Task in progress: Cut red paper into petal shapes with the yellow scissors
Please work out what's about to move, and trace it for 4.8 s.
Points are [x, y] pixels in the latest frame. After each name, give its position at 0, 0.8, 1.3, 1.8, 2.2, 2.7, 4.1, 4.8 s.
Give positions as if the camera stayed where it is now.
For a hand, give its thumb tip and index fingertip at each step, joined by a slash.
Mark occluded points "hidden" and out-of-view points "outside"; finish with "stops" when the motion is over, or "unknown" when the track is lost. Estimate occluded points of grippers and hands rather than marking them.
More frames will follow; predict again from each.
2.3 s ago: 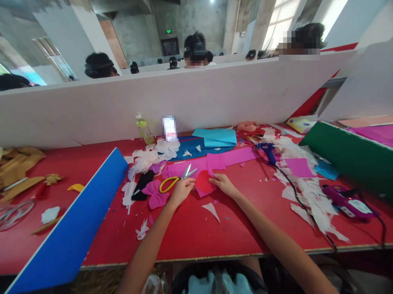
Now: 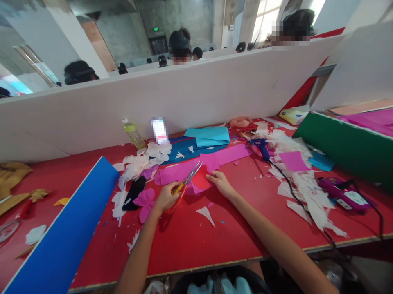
yellow-handled scissors: [184, 183] [183, 185] [179, 181] [171, 178] [179, 183] stops
red paper petal with pink backing: [200, 180] [201, 179] [200, 180] [199, 180] [196, 184] [197, 186] stops
pink paper square: [199, 186] [199, 186] [198, 186] [198, 187] [196, 190] [197, 193] stops
left hand: [180, 191]/[184, 186] [181, 190]/[183, 188] [179, 187]/[179, 185] [174, 187]/[175, 179] [177, 190]/[177, 181] [179, 192]/[180, 183] [179, 192]/[179, 192] [176, 192]/[179, 182]
right hand: [206, 176]/[211, 180] [206, 176]/[210, 180] [205, 177]/[207, 181] [204, 177]/[208, 182] [202, 180]/[205, 185] [203, 181]/[205, 185] stops

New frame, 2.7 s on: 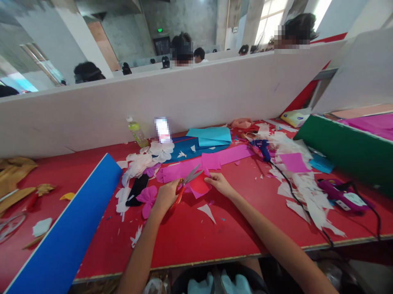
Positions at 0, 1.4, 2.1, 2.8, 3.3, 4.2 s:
left hand: [181, 189]/[182, 181] [181, 190]/[181, 189] [178, 189]/[181, 180] [179, 189]/[182, 184] [180, 189]/[182, 185] [177, 190]/[179, 188]

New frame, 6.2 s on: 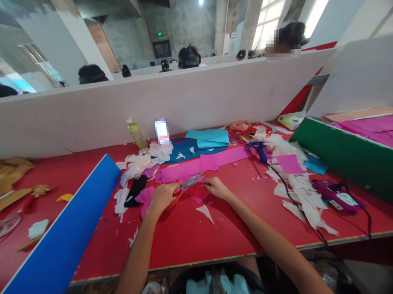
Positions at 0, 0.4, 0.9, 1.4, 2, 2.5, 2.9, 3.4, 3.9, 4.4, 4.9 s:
yellow-handled scissors: [183, 186] [181, 185] [177, 181] [173, 183] stops
red paper petal with pink backing: [198, 189] [197, 189] [197, 190] [194, 197] [194, 192] [191, 186] [193, 186] [194, 187] [194, 188] [193, 186] [192, 184]
pink paper square: [198, 196] [197, 196] [197, 196] [195, 202] [195, 196] [195, 189] [197, 187] [198, 187] [198, 188] [196, 184] [195, 181]
left hand: [177, 192]/[180, 189] [177, 193]/[176, 191] [176, 188]/[174, 183] [191, 192]/[194, 186] [188, 187]/[187, 192] [184, 183]/[183, 188] [185, 184]/[186, 188] [187, 185]/[187, 186] [190, 185]/[188, 192] [189, 184]/[181, 193] [188, 184]/[181, 194]
right hand: [203, 185]/[210, 187] [202, 184]/[210, 188] [200, 185]/[202, 189] [198, 190]/[205, 194] [198, 186]/[200, 188] [199, 184]/[196, 181] [198, 184]/[201, 188] [200, 183]/[204, 188] [200, 185]/[198, 185] stops

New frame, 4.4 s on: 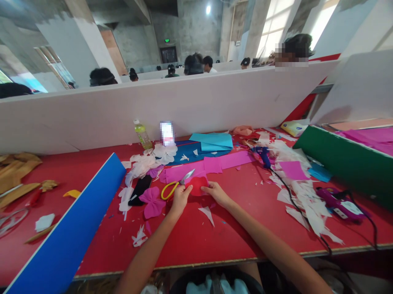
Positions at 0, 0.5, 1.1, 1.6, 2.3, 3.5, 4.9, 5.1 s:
left hand: [194, 185]/[185, 194] [193, 185]/[185, 195] [193, 187]/[193, 190] [194, 189]/[194, 187] [193, 187]/[194, 188] [193, 185]/[195, 184] unknown

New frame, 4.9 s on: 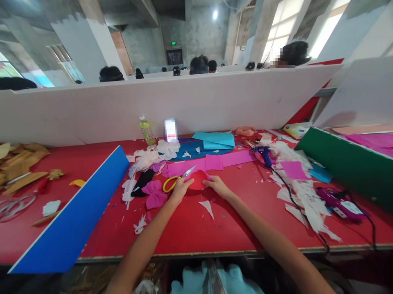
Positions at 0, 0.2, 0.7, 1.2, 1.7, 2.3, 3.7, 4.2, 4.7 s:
red paper petal with pink backing: [198, 180] [197, 180] [203, 175] [209, 171] [211, 168] [210, 172] stops
right hand: [203, 183]/[202, 185] [203, 182]/[203, 184] [208, 178]/[208, 181] [214, 173]/[215, 176] [216, 171]/[215, 173] [214, 173]/[214, 176] [213, 174]/[213, 176] stops

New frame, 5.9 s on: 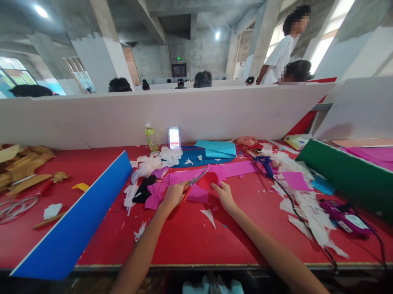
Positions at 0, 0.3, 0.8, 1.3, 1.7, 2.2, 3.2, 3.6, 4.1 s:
red paper petal with pink backing: [208, 180] [208, 180] [208, 181] [207, 180] [207, 181] [206, 186] stops
left hand: [188, 188]/[188, 186] [188, 189]/[188, 188] [188, 189]/[187, 189] [187, 188]/[187, 186] [183, 188]/[185, 178] [185, 190]/[186, 183] [186, 190]/[186, 191] stops

